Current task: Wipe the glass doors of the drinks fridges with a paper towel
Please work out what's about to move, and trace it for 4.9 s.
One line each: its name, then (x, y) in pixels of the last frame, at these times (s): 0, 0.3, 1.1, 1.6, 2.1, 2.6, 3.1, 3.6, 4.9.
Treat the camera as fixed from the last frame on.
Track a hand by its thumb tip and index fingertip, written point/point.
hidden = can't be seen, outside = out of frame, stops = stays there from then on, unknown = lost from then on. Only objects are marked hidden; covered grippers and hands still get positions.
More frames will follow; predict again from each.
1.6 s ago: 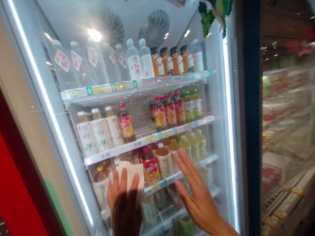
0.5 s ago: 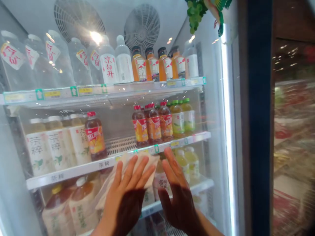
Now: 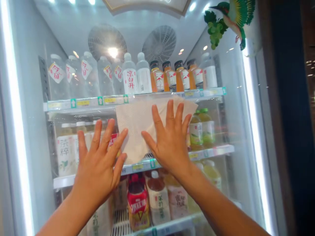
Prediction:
white paper towel: (150, 126) (147, 114) (137, 148) outside outside outside outside outside outside
left hand: (123, 158)/(126, 134) (109, 145)/(112, 122) (116, 197)/(105, 176) outside outside outside outside outside outside
right hand: (144, 141)/(151, 116) (150, 128)/(138, 112) (132, 175)/(125, 152) outside outside outside outside outside outside

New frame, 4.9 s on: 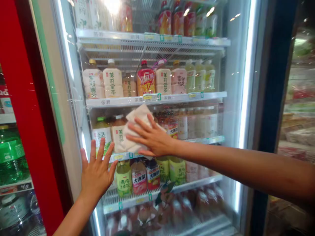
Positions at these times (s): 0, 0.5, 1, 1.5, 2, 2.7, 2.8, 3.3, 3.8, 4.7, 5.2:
white paper towel: (139, 127) (165, 144) (212, 120) (236, 121) (188, 148) (153, 156) (166, 165) (210, 134) (223, 86) (147, 93) (145, 75)
left hand: (117, 160)/(114, 143) (151, 153)/(153, 135) (190, 143)/(200, 127) (187, 148)/(196, 131) (152, 167)/(155, 152) (137, 178)/(130, 164) (141, 177)/(135, 163) (179, 149)/(181, 132) (187, 122)/(196, 104) (130, 115)/(128, 91) (122, 113)/(117, 87)
right hand: (139, 153)/(127, 137) (171, 155)/(159, 147) (210, 138)/(206, 125) (221, 134)/(232, 120) (177, 156)/(184, 142) (150, 172)/(150, 156) (157, 174)/(158, 159) (200, 142)/(206, 128) (210, 101)/(222, 82) (140, 103)/(136, 83) (134, 97)/(130, 79)

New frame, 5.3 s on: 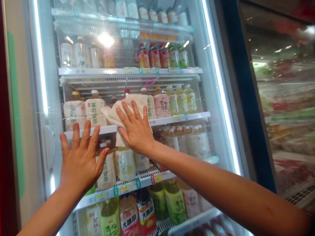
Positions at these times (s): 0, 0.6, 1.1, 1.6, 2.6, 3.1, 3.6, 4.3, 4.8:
white paper towel: (128, 113) (192, 110) (212, 113) (179, 107) (113, 108) (154, 99) (205, 108) (219, 177) (181, 201)
left hand: (107, 149)/(99, 126) (169, 137)/(170, 113) (187, 137)/(189, 114) (151, 131)/(153, 109) (98, 139)/(88, 115) (147, 121)/(145, 98) (170, 138)/(170, 116) (176, 202)/(178, 184) (155, 219)/(151, 198)
right hand: (120, 131)/(117, 112) (181, 121)/(183, 103) (201, 119)/(211, 102) (167, 117)/(165, 101) (109, 118)/(99, 102) (150, 110)/(145, 94) (193, 120)/(199, 104) (206, 186)/(217, 172) (179, 210)/(178, 192)

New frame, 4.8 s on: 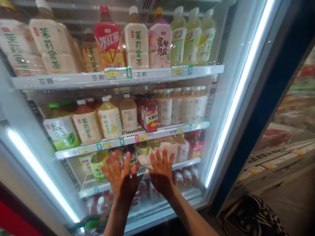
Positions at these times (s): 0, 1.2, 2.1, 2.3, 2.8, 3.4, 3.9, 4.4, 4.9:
white paper towel: (157, 156) (157, 148) (223, 131) (214, 153) (186, 152) (148, 140) (132, 160) (156, 152) (202, 122)
left hand: (132, 167)/(129, 153) (130, 167)/(124, 153) (164, 159)/(167, 146) (164, 159)/(166, 146) (144, 164)/(140, 151) (106, 176)/(92, 164) (102, 176)/(87, 165) (130, 158)/(129, 144) (162, 140)/(170, 124)
right hand: (154, 162)/(156, 149) (147, 156)/(151, 142) (206, 141)/(221, 129) (204, 151)/(218, 140) (177, 155)/(189, 144) (137, 154)/(143, 140) (126, 167)/(121, 154) (150, 155)/(149, 142) (187, 132)/(197, 116)

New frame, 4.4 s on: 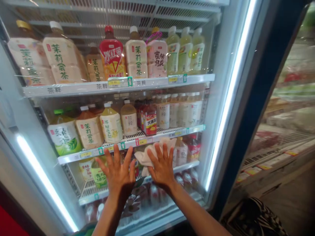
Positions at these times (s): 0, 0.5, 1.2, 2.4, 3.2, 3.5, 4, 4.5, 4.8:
white paper towel: (157, 153) (197, 125) (185, 139) (126, 158) (137, 138) (165, 117) (185, 125) (166, 118) (148, 143)
left hand: (131, 160)/(131, 146) (161, 142)/(168, 127) (152, 144)/(159, 128) (97, 167)/(92, 152) (111, 161)/(109, 146) (123, 157)/(122, 141) (128, 158)/(124, 141) (128, 158)/(124, 142) (119, 161)/(118, 145)
right hand: (150, 157)/(149, 144) (184, 134)/(192, 119) (171, 142)/(180, 128) (119, 168)/(115, 151) (129, 153)/(127, 135) (152, 132)/(158, 113) (169, 136)/(180, 121) (153, 130)/(164, 113) (135, 151)/(140, 135)

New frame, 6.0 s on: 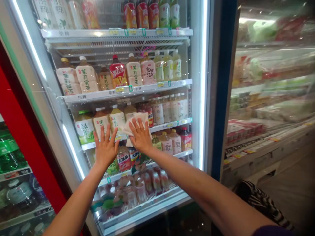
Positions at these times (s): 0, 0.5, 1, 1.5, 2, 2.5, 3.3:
white paper towel: (136, 125) (172, 130) (167, 138) (159, 138) (150, 130) (136, 135) (137, 145)
left hand: (119, 141)/(117, 128) (145, 134)/(144, 121) (147, 142)/(147, 130) (147, 145)/(147, 134) (136, 143)/(134, 131) (121, 150)/(117, 139) (120, 150)/(117, 139)
right hand: (129, 134)/(128, 120) (164, 138)/(169, 126) (160, 144)/(163, 133) (153, 145)/(155, 134) (145, 140)/(145, 128) (133, 146)/(129, 134) (135, 153)/(131, 141)

